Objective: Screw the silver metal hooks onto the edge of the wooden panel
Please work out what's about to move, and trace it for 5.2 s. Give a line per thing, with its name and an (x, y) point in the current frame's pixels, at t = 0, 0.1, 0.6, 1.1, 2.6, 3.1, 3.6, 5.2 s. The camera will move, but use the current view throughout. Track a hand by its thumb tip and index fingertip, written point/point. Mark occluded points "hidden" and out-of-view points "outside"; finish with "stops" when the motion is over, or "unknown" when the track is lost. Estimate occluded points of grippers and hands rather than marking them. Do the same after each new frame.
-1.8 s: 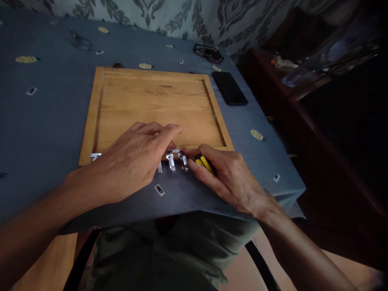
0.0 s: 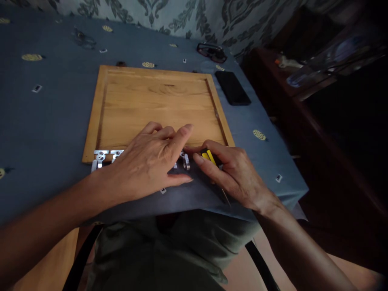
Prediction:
yellow and black screwdriver: (212, 162) (213, 162) (262, 130) (234, 126) (229, 123) (223, 117) (226, 121) (222, 125)
left hand: (188, 172)/(194, 131) (187, 171)/(193, 132) (186, 172)/(193, 133) (185, 173)/(193, 134) (183, 174)/(189, 141) (184, 171)/(192, 138) (182, 171)/(190, 140) (182, 170)/(189, 143)
right hand: (188, 155)/(192, 164) (190, 155)/(199, 168) (304, 97)/(264, 130) (253, 100)/(210, 113) (228, 123)/(222, 103) (233, 107)/(227, 90) (240, 107)/(230, 103) (225, 106)/(224, 120)

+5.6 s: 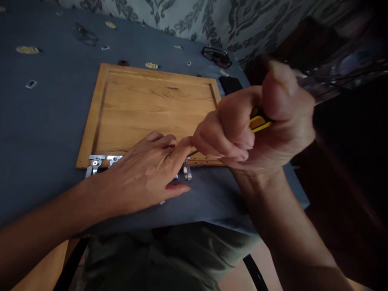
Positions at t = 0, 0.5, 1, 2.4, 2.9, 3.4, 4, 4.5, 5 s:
yellow and black screwdriver: (255, 124) (251, 115) (250, 112) (248, 139) (252, 128) (250, 126) hidden (274, 132) (258, 126)

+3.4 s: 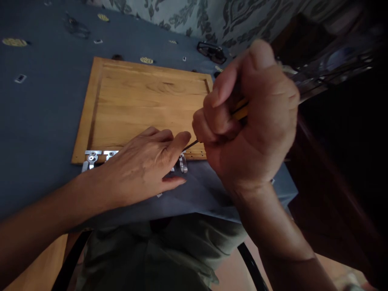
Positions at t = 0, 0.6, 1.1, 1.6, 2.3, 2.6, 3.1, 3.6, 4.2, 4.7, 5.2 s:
yellow and black screwdriver: (239, 113) hidden (261, 120) (247, 114) (219, 173) (214, 184) (210, 180) (227, 146) (210, 141) (234, 120) (198, 139)
left hand: (178, 174)/(183, 151) (175, 174)/(181, 151) (176, 174)/(183, 150) (176, 176)/(182, 150) (175, 173)/(188, 141) (174, 170)/(189, 138) (174, 170)/(192, 143) (174, 171)/(188, 141) stops

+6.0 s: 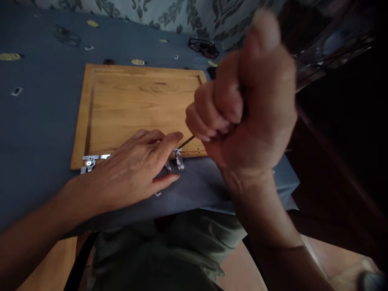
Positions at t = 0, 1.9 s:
yellow and black screwdriver: (192, 138) (301, 231)
left hand: (173, 171)/(180, 145) (166, 186)/(179, 137)

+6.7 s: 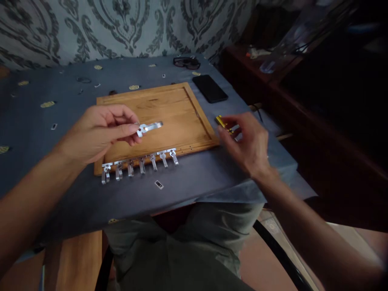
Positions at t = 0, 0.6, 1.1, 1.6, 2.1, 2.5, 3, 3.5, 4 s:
silver metal hook: (149, 128) (186, 150) stops
left hand: (146, 129)/(142, 129) (183, 142)/(187, 145) (173, 142)/(175, 146) (174, 144)/(175, 150) (175, 146)/(175, 151) (174, 146)/(174, 151) (174, 146)/(173, 150) (181, 145)/(175, 152) (183, 144)/(176, 151)
right hand: (216, 129)/(215, 122) (186, 159)/(190, 162) (185, 158)/(186, 167) (186, 156)/(188, 165) (186, 157)/(188, 166) (186, 157)/(188, 167) (185, 162)/(185, 165) (190, 160)/(184, 167) (193, 157)/(187, 166)

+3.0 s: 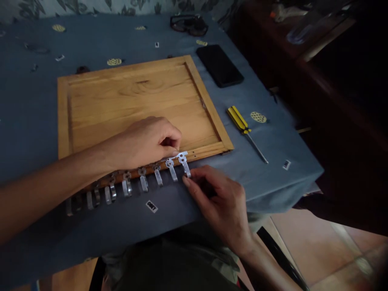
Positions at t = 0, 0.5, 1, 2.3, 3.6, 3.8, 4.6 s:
left hand: (169, 152)/(168, 160) (178, 152)/(170, 161) stops
right hand: (184, 176)/(184, 180) (191, 176)/(183, 184) (196, 174)/(187, 184) stops

